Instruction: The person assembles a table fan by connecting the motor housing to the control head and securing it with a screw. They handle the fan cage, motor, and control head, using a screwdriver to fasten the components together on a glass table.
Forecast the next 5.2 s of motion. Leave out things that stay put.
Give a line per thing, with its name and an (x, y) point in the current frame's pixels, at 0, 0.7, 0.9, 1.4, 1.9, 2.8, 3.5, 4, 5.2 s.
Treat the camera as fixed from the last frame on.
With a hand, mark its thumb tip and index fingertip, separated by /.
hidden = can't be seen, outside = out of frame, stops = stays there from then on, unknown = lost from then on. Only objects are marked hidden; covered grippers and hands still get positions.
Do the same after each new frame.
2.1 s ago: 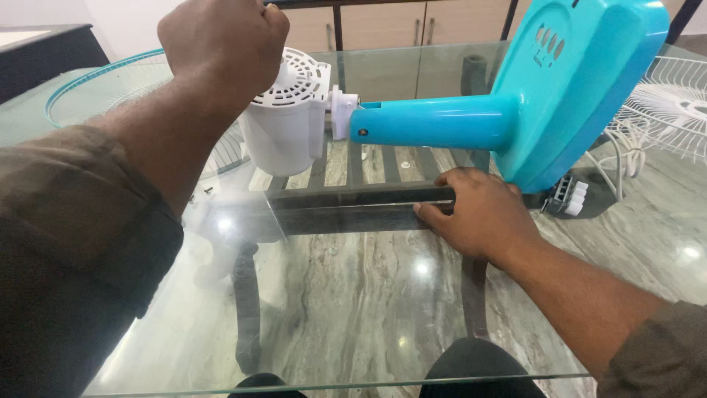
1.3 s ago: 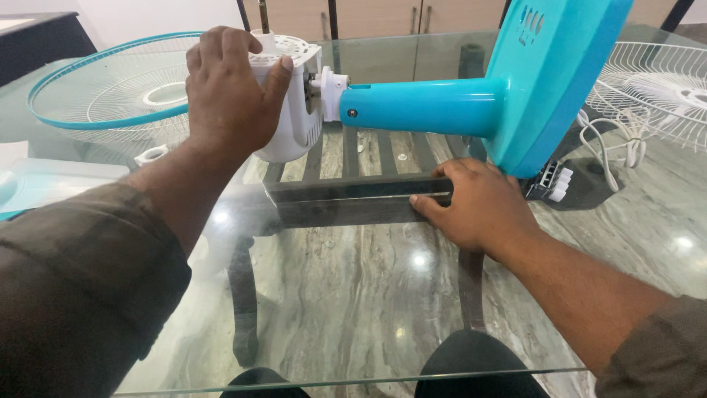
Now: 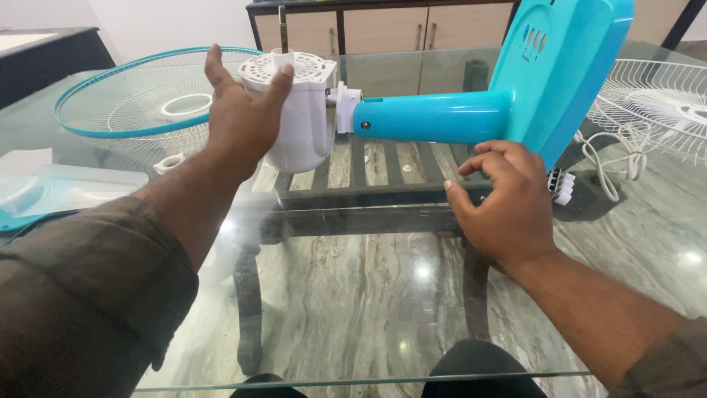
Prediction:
turquoise fan body with white motor housing: (458, 117) (458, 117) (458, 117) (458, 117) (458, 117) (458, 117) (465, 110) (464, 104) (469, 108)
small white plastic knob: hidden hidden hidden (176, 156) (328, 139) (627, 134) hidden hidden hidden
left hand: (284, 77)/(208, 53) (221, 146)/(211, 153) (186, 178)/(172, 176) (181, 163)/(173, 155) (335, 150)/(325, 142) (254, 55)/(215, 89) (267, 92)/(263, 102) (286, 143)/(273, 119) (260, 152)/(262, 141)
right hand: (453, 188)/(466, 176) (442, 205)/(456, 188) (442, 208)/(457, 191) (441, 208)/(457, 194) (427, 177)/(434, 162) (558, 108)/(630, 115) (520, 109)/(557, 91) (522, 160)/(545, 134) (661, 58)/(615, 83)

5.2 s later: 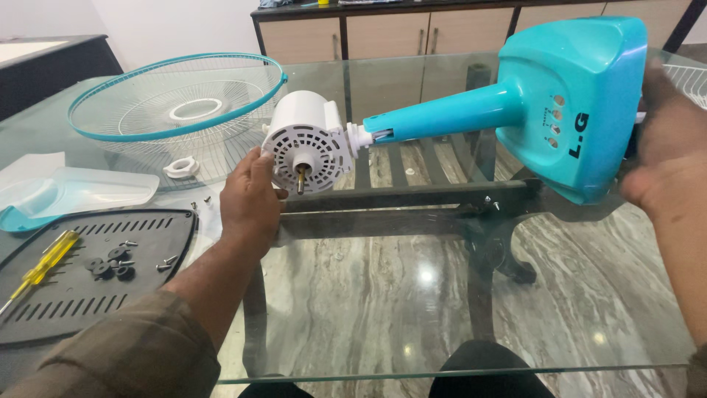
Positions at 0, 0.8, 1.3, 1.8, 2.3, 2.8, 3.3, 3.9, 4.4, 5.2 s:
turquoise fan body with white motor housing: (473, 111) (474, 116) (465, 115) (467, 110) (459, 83) (457, 80) (465, 84) (474, 107) (479, 103) (473, 101)
left hand: (266, 155)/(268, 144) (308, 150)/(305, 171) (288, 113)/(299, 154) (290, 123)/(301, 153) (293, 148)/(298, 163) (296, 151)/(297, 168) (314, 171)/(301, 173) (333, 193)/(288, 152) (343, 186)/(279, 135) (505, 242)/(495, 190)
right hand: (664, 60)/(618, 86) (636, 41)/(619, 51) (626, 64)/(613, 78) (632, 73)/(617, 74) (632, 102)/(616, 113) (625, 104)/(610, 130) (637, 84)/(617, 105) (620, 66)/(603, 94) (587, 117)/(604, 149) (525, 153)/(516, 183)

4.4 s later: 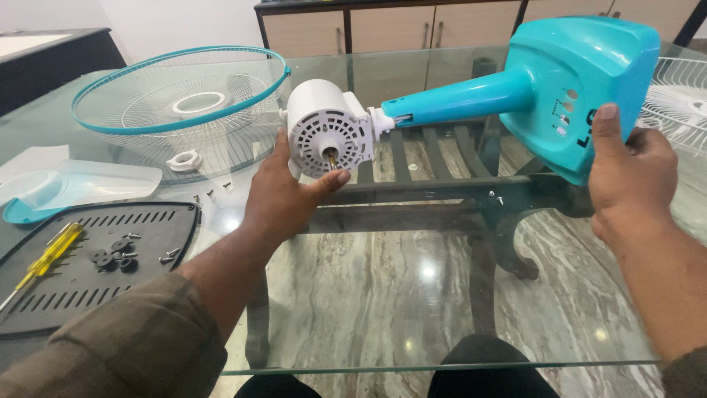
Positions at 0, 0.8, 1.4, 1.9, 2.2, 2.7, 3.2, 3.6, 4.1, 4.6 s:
turquoise fan body with white motor housing: (486, 95) (479, 93) (479, 93) (479, 93) (479, 93) (479, 93) (479, 93) (479, 93) (464, 100) (448, 110)
small white plastic knob: hidden hidden (534, 178) (529, 185) (530, 187) (529, 186) (534, 182) (670, 157) (571, 171) (525, 198)
left hand: (347, 178)/(282, 127) (510, 236)/(501, 184) (418, 235)/(387, 194) (281, 204)/(236, 192) (274, 181)/(229, 181) (272, 176)/(225, 163) (295, 202)/(279, 176) (319, 214)/(313, 185) (327, 206)/(295, 151) (336, 205)/(291, 156)
right hand: (596, 110)/(612, 143) (533, 146)/(522, 177) (507, 166)/(512, 186) (497, 180)/(511, 189) (497, 182)/(511, 192) (495, 184)/(510, 194) (498, 175)/(517, 180) (639, 143)/(660, 129) (548, 155)/(557, 162) (493, 190)/(489, 196)

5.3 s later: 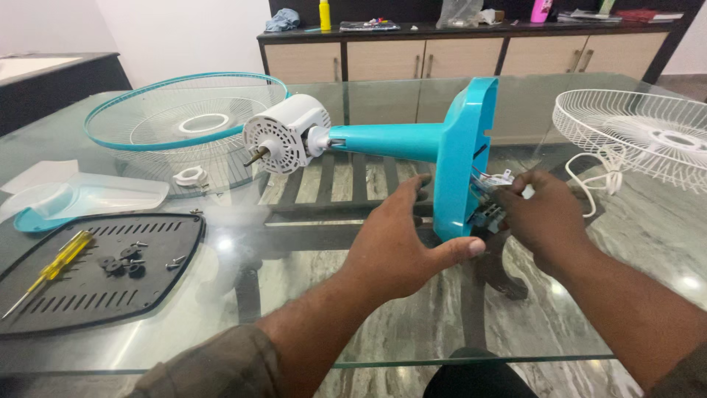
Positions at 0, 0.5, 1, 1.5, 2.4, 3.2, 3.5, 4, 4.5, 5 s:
turquoise fan body with white motor housing: (420, 142) (420, 146) (422, 165) (357, 153) (357, 155) (351, 153) stops
small white plastic knob: (527, 191) (559, 175) (541, 184) (473, 198) hidden hidden hidden hidden hidden hidden
white power cord with plug: (597, 177) (608, 169) (596, 177) (616, 192) (620, 199) (585, 182) (586, 182) (518, 205) (463, 219) (498, 222)
white wire fan grille: (652, 137) (652, 137) (652, 137) (652, 137) (652, 137) (652, 137) (652, 137) (611, 161) (577, 174) (603, 167)
left hand: (477, 250)/(420, 177) (444, 241)/(413, 156) (366, 230)/(375, 155) (291, 186)/(281, 183) (298, 195)/(259, 163) (295, 202)/(264, 170) (295, 204)/(265, 170) (292, 206)/(263, 173) (294, 207)/(266, 175) (388, 214)/(384, 194)
right hand: (495, 192)/(508, 198) (521, 176)/(537, 179) (519, 192)/(519, 181) (447, 198)/(445, 184) (446, 230)/(444, 226) (572, 203)/(619, 187) (588, 200)/(624, 211) (532, 212)/(542, 214) (483, 225)/(490, 217) (526, 211)/(559, 185)

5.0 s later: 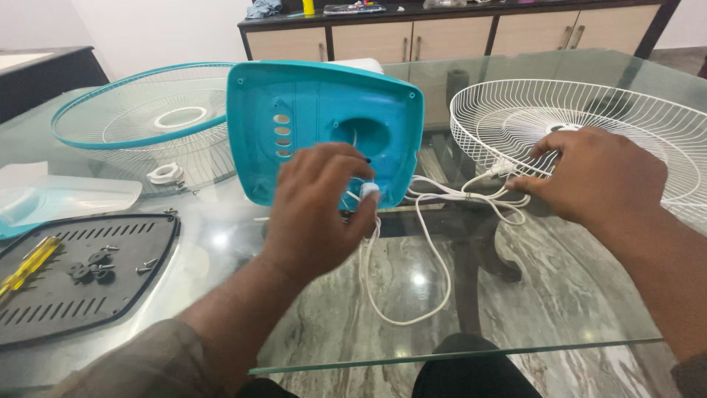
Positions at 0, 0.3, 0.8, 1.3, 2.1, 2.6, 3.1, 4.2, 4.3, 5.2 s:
turquoise fan body with white motor housing: (325, 127) (325, 127) (325, 127) (325, 127) (325, 127) (325, 127) (334, 134) (381, 127) (378, 122) (375, 127)
small white plastic knob: hidden hidden hidden (605, 165) hidden hidden (448, 140) (450, 172) (432, 177) hidden
white power cord with plug: (470, 196) (470, 196) (470, 196) (470, 196) (440, 261) (302, 139) (214, 203) (277, 142) (281, 146) (266, 146)
white wire fan grille: (580, 133) (586, 136) (646, 121) (606, 120) stops
left hand: (370, 198)/(365, 178) (468, 268)/(451, 206) (453, 263)/(436, 220) (426, 260)/(440, 222) (352, 245)/(405, 209) (342, 209)/(319, 140) (243, 186)/(236, 190) (295, 136)/(294, 145) (296, 141)/(288, 150) (332, 185)/(317, 173)
right hand: (513, 190)/(545, 161) (528, 191)/(555, 187) (620, 175)/(646, 177) (568, 175)/(583, 168) (443, 234)/(444, 225) (362, 168)/(369, 187) (401, 136)/(437, 121) (405, 172)/(427, 156) (386, 181)/(407, 159) (502, 132)/(561, 101)

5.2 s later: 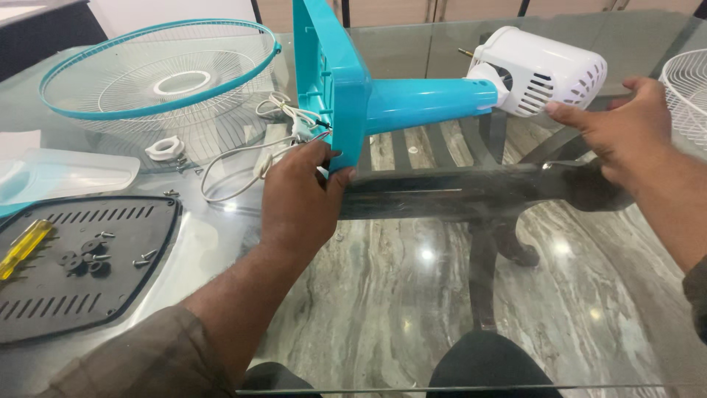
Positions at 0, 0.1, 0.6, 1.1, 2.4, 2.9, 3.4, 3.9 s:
turquoise fan body with white motor housing: (403, 104) (399, 104) (402, 100) (396, 104) (390, 108) (389, 107) (380, 114) (380, 109)
left hand: (350, 172)/(333, 158) (349, 172)/(331, 163) (346, 164)/(330, 155) (338, 173)/(324, 160) (330, 79)/(313, 58) (327, 129)/(317, 109) (316, 152)/(302, 130) (311, 157)/(289, 151)
right hand: (551, 112)/(629, 76) (551, 115)/(629, 71) (544, 116)/(619, 74) (530, 133)/(629, 102) (538, 157)/(631, 125) (543, 157)/(644, 139) (536, 167)/(641, 143) (537, 162)/(622, 137)

